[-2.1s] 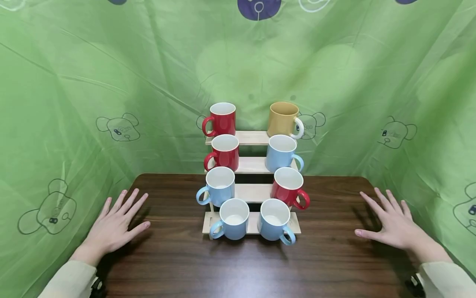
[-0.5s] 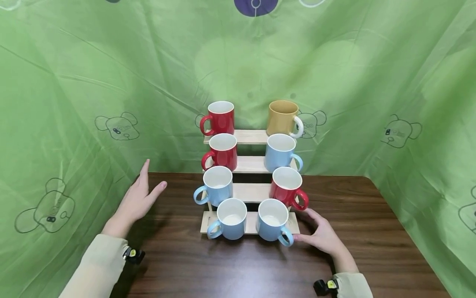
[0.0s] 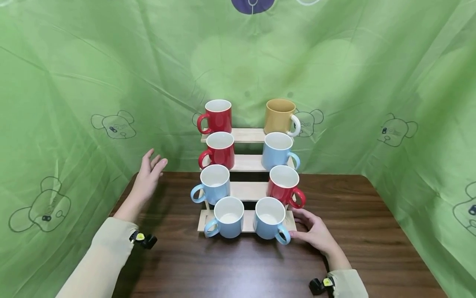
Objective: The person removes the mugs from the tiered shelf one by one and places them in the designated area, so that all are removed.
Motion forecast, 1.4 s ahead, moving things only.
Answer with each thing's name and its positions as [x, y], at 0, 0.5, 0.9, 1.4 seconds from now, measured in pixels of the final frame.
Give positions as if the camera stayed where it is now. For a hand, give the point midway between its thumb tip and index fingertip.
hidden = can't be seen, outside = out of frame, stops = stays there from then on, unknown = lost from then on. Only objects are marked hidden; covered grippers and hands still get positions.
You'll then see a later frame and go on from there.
left hand: [155, 153] [172, 127] [186, 112] [203, 107]

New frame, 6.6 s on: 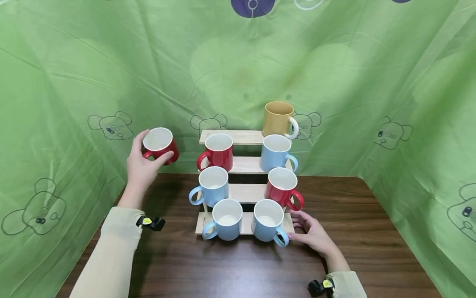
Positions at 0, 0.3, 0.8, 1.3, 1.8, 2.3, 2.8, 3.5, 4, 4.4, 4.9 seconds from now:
red mug with white interior: [161, 145] [165, 156] [172, 168] [177, 173] [179, 178] [182, 179] stops
left hand: [157, 141] [161, 152] [169, 165] [173, 171] [177, 175] [179, 178] [181, 179] [182, 178] [179, 178] [177, 181] [182, 193]

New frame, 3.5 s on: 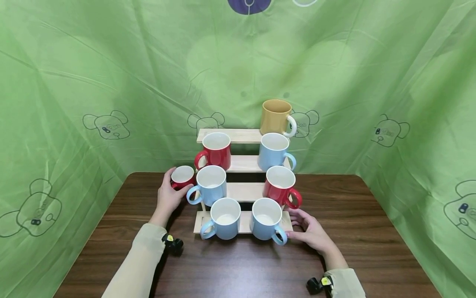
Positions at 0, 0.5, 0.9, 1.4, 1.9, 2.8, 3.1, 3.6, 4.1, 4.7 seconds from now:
left hand: [180, 177] [177, 178] [175, 181] [180, 192] [187, 204] [199, 219] [200, 222] stops
right hand: [285, 223] [285, 223] [285, 223] [285, 222] [285, 223] [286, 223] [285, 223] [286, 223] [300, 208] [305, 146]

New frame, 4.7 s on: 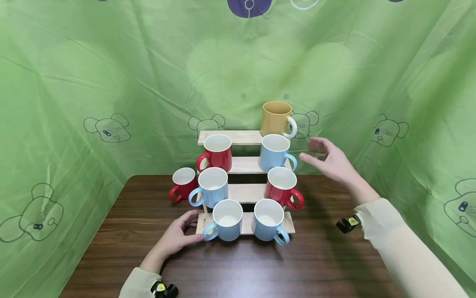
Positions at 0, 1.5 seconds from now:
right hand: [306, 147] [278, 111]

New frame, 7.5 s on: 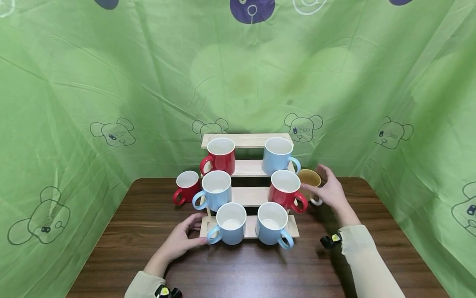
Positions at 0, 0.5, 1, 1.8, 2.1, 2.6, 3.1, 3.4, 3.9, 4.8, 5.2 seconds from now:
right hand: [312, 175] [314, 153] [301, 142] [285, 145] [281, 147] [277, 148] [277, 149] [277, 149] [277, 149] [278, 149] [280, 146]

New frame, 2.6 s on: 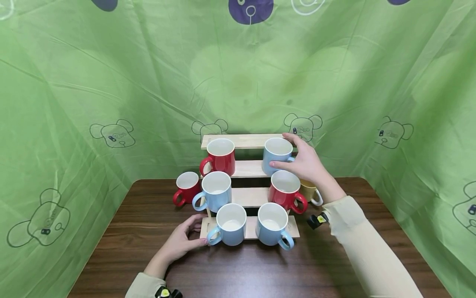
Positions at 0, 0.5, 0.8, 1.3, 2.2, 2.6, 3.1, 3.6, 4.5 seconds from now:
light blue mug: [277, 156] [278, 156] [277, 156] [277, 156] [279, 155] [281, 152] [284, 149] [287, 145] [309, 142]
right hand: [277, 148] [276, 149] [276, 150] [276, 149] [278, 149] [280, 146] [283, 143] [287, 140] [309, 136]

